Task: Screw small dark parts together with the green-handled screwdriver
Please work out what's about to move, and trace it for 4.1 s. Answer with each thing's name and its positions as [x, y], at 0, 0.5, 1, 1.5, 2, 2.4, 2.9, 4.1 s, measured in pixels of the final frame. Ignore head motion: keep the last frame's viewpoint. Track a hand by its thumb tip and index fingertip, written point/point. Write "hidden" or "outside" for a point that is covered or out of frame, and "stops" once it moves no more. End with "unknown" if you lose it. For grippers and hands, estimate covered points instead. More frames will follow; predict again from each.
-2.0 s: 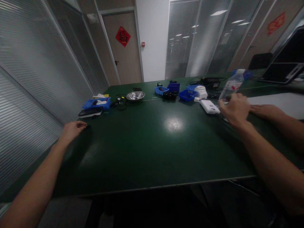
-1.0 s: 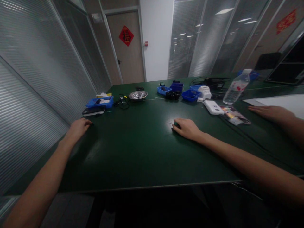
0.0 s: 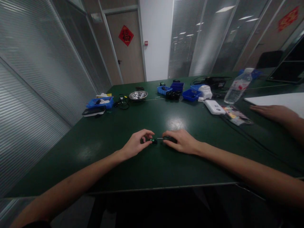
green-handled screwdriver: [168, 139] [167, 141] [162, 142] [162, 139] [172, 132] stops
small dark part: [153, 141] [150, 141] [150, 141] [152, 140] [153, 143] [157, 140] [100, 125] [86, 125]
left hand: [151, 142]/[154, 136] [152, 143]/[155, 141] [151, 142]/[156, 140] [153, 145]/[158, 138] [152, 146]/[155, 144] [157, 143]/[160, 140] [99, 126]/[101, 124] [84, 126]/[85, 123]
right hand: [165, 142]/[163, 138] [165, 144]/[161, 140] [163, 145]/[158, 141] [161, 142]/[157, 136] [169, 134]/[167, 131] stops

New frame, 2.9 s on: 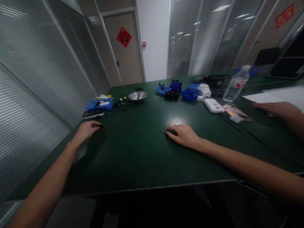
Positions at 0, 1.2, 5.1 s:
green-handled screwdriver: [171, 132] [171, 132] [168, 125]
small dark part: [100, 126] [86, 126] [87, 126]
left hand: [100, 128]/[101, 125] [84, 127]/[86, 125] unknown
right hand: [168, 134]/[166, 131] [168, 134]/[166, 131] [171, 127]/[167, 123]

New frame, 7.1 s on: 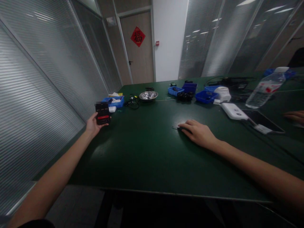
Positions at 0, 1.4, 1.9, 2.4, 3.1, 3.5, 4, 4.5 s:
green-handled screwdriver: [180, 128] [179, 129] [179, 128] [179, 128] [179, 128] [179, 129] [177, 142] [178, 143]
small dark part: [101, 123] [101, 123] [101, 123] [101, 123] [101, 123] [120, 123] [161, 143] [159, 144]
black smartphone: [103, 113] hidden hidden [94, 121] stops
right hand: [184, 131]/[179, 126] [184, 130]/[179, 126] [184, 130]/[179, 126] [184, 130]/[178, 126] [184, 130]/[178, 126] [183, 130]/[178, 126] [179, 145]/[173, 142] [179, 146]/[173, 142]

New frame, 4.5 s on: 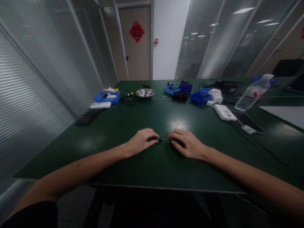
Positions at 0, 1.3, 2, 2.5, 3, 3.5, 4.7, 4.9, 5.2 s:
green-handled screwdriver: [173, 140] [168, 140] [180, 128] [180, 129] [179, 130] [179, 131] [177, 139] stops
small dark part: [156, 139] [159, 141] [163, 138] [145, 124] [116, 114] [115, 114] [162, 139] stops
left hand: [157, 142]/[160, 139] [159, 143]/[165, 141] [164, 141]/[165, 138] [143, 127]/[146, 123] [117, 116]/[118, 114] [115, 114]/[117, 114] [162, 142]/[164, 137] [162, 143]/[164, 137] [162, 142]/[164, 140]
right hand: [174, 143]/[168, 139] [169, 144]/[163, 139] [178, 129]/[175, 127] [178, 130]/[175, 129] [177, 132]/[173, 130] [176, 133]/[173, 131] [174, 142]/[170, 138] [175, 143]/[171, 140] [176, 143]/[172, 140]

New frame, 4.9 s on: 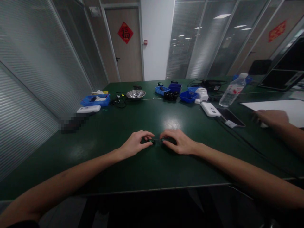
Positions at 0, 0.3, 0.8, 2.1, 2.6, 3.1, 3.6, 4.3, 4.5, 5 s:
green-handled screwdriver: [167, 140] [168, 139] [165, 141] [169, 131] stops
small dark part: [150, 141] [150, 141] [149, 141] [130, 126] [101, 120] [100, 119] [99, 119] [100, 119] [103, 120] [103, 120]
left hand: [152, 144]/[155, 138] [152, 143]/[154, 141] [152, 144]/[154, 142] [129, 130]/[133, 126] [102, 122]/[105, 119] [100, 121]/[103, 120] [100, 121]/[103, 120] [101, 121]/[104, 119] [105, 121]/[107, 120] [105, 121]/[106, 119]
right hand: [165, 143]/[161, 140] [166, 143]/[162, 141] [163, 145]/[159, 142] [167, 133]/[165, 130] stops

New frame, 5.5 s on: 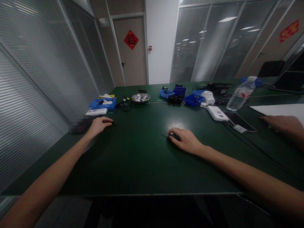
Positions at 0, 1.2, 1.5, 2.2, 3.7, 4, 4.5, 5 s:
green-handled screwdriver: [173, 136] [173, 136] [173, 136] [173, 136] [173, 135] [172, 139] [174, 141] [173, 143]
small dark part: [111, 123] [111, 121] [111, 120] [108, 120] [115, 123] [147, 137] [156, 142] [156, 143]
left hand: [113, 124]/[113, 122] [114, 123]/[116, 120] [111, 124]/[116, 118] [111, 122]/[113, 117] [116, 125]/[119, 121] [148, 140]/[148, 135] [157, 146]/[159, 144] [157, 146]/[160, 142]
right hand: [171, 138]/[169, 135] [172, 138]/[169, 135] [171, 138]/[169, 135] [172, 138]/[169, 135] [171, 138]/[169, 135] [170, 143]/[167, 138] [171, 145]/[169, 142] [171, 146]/[167, 143]

